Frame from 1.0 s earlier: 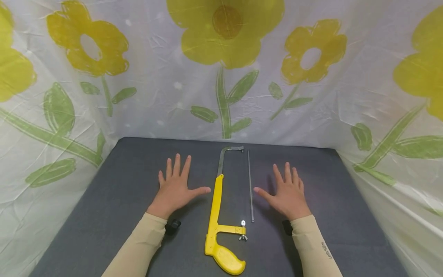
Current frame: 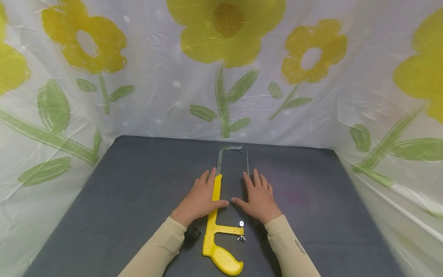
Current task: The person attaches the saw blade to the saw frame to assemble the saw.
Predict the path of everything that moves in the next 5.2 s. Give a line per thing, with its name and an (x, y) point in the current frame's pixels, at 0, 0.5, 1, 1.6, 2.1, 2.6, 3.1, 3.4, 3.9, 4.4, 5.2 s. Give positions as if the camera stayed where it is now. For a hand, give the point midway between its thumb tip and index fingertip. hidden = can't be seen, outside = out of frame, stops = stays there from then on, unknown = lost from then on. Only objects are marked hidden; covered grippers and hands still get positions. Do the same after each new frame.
thin metal saw blade: (248, 168) (248, 168) (248, 168) (249, 180) (249, 180) (249, 180) (248, 181) (249, 181) (250, 182) (249, 181) (244, 180)
right hand: (235, 185) (241, 186) (247, 192) (248, 197) (248, 197) (247, 198) (246, 197) (245, 196) (247, 195) (245, 194) (241, 196)

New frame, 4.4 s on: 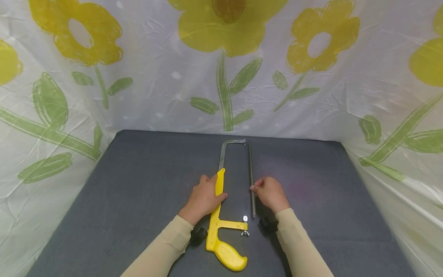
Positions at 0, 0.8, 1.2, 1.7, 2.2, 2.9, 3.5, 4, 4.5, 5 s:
left hand: (217, 185) (217, 185) (217, 184) (217, 184) (217, 185) (217, 184) (217, 184) (217, 184) (217, 185) (214, 201)

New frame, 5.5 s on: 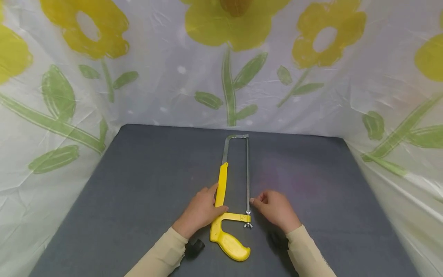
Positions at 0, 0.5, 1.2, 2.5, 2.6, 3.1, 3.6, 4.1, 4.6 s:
right hand: (250, 204) (248, 227) stops

